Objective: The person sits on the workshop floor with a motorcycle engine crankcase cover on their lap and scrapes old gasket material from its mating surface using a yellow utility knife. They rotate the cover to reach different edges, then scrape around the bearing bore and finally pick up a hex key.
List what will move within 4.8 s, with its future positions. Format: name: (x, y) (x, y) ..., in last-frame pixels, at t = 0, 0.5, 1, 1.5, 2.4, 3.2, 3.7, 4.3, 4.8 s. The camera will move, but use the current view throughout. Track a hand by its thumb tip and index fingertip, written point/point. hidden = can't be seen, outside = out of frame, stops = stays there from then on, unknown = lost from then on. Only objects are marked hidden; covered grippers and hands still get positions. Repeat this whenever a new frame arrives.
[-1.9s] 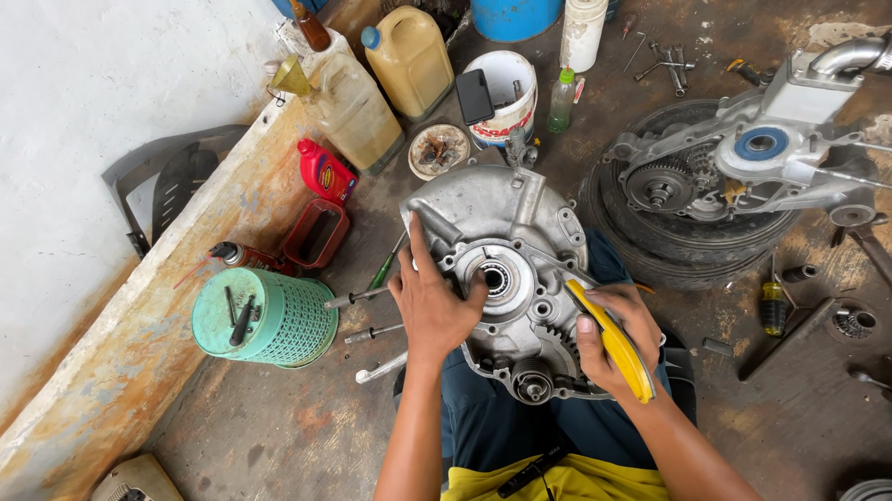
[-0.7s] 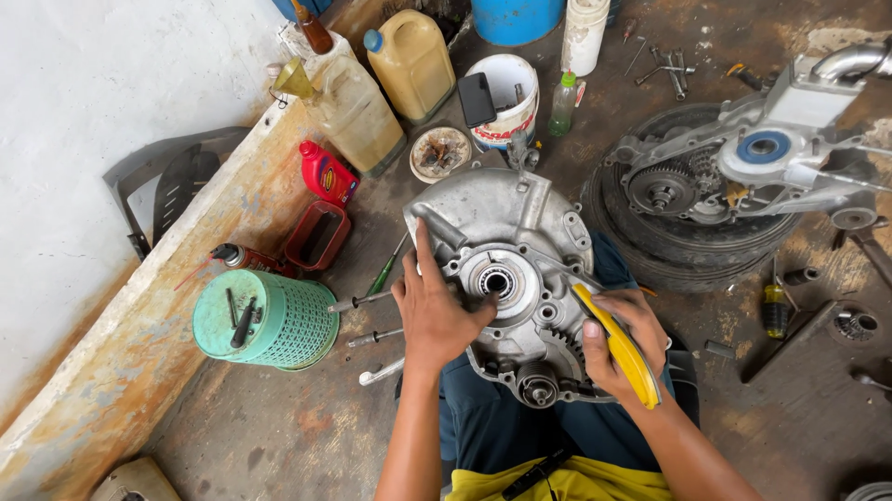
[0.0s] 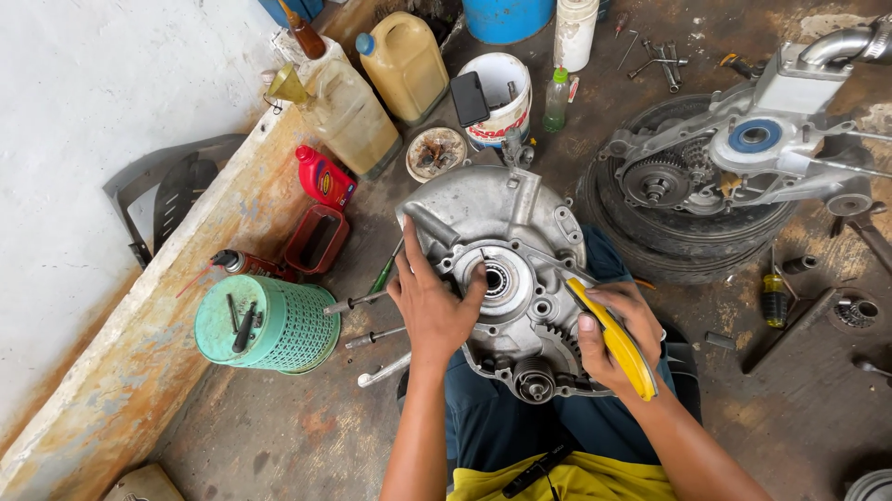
yellow utility knife: (615, 340) (616, 339) (617, 344) (617, 341) (616, 339) (616, 339) (622, 335) (712, 342) (711, 353)
left hand: (486, 273)/(402, 218) (499, 296)/(411, 222) (501, 290)/(405, 217) (505, 280)/(408, 220) (507, 290)/(410, 221) (478, 257)/(401, 215) (487, 275)/(408, 217) (469, 252)/(434, 204) (471, 243)/(442, 195)
right hand: (585, 313)/(591, 295) (586, 310)/(590, 292) (587, 315)/(591, 295) (584, 313)/(590, 294) (587, 312)/(592, 293) (585, 311)/(588, 293) (590, 308)/(595, 291) (713, 362)/(731, 346) (698, 333)/(705, 325)

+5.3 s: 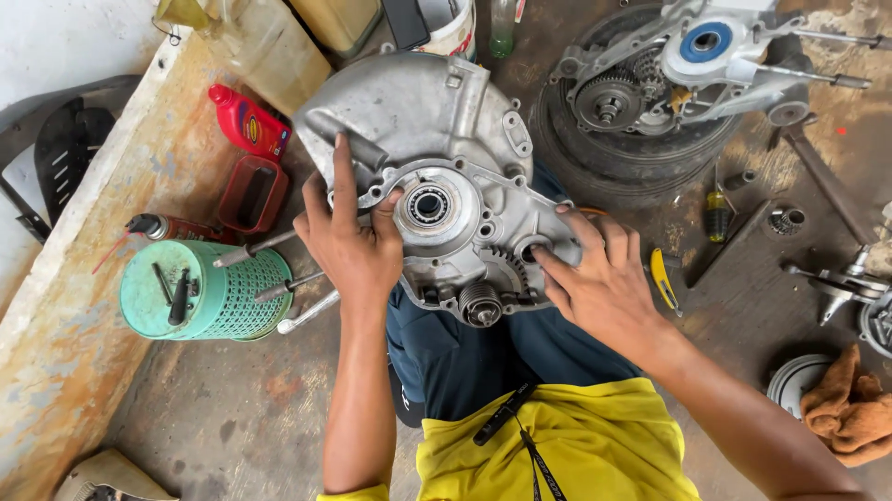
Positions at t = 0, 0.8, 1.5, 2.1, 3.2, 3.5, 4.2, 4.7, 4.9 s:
silver crankcase cover: (446, 192) (434, 186) (438, 190) (438, 189) (433, 184) (443, 184) (414, 175) (434, 156) (444, 152)
left hand: (409, 187)/(345, 141) (400, 197)/(319, 157) (399, 194)/(320, 156) (400, 192)/(323, 156) (410, 186)/(317, 149) (403, 180)/(312, 145) (378, 184)/(286, 159) (395, 174)/(299, 149) (404, 176)/(305, 142)
right hand: (543, 262)/(539, 252) (540, 286)/(537, 258) (526, 298)/(521, 254) (550, 285)/(538, 251) (572, 261)/(565, 238) (579, 253)/(591, 270) (582, 203)/(589, 216) (661, 293)/(678, 293) (659, 291)/(664, 282)

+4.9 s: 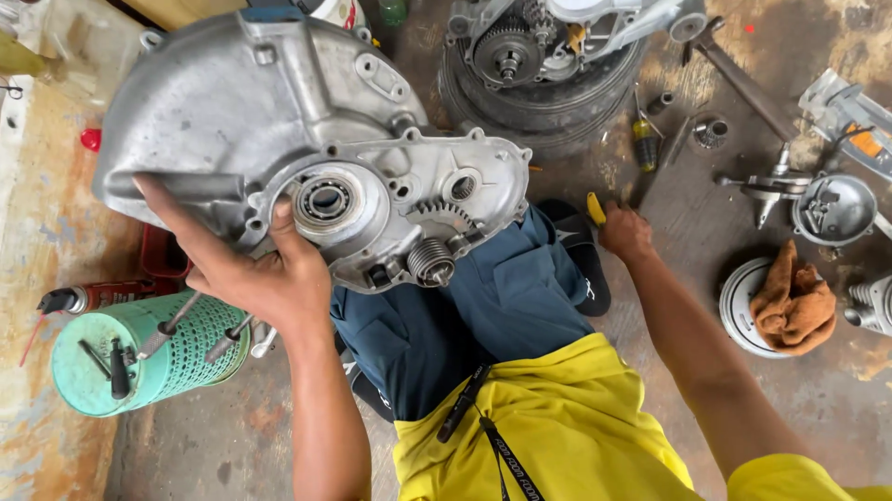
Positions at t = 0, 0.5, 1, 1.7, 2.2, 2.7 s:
silver crankcase cover: (318, 160) (315, 160) (312, 152) (312, 146) (309, 153) (295, 165)
long metal hex key: hidden hidden hidden (611, 133) (626, 147) (564, 240)
left hand: (277, 198)/(150, 191) (274, 185)/(154, 189) (264, 180)/(148, 179) (262, 174)/(145, 172) (258, 177)/(146, 176) (261, 171)/(136, 176)
right hand: (610, 226)/(613, 216) (596, 192)/(609, 176) (603, 140)/(610, 138) (600, 143)/(617, 149) (606, 181)/(615, 164) (511, 240)/(507, 225)

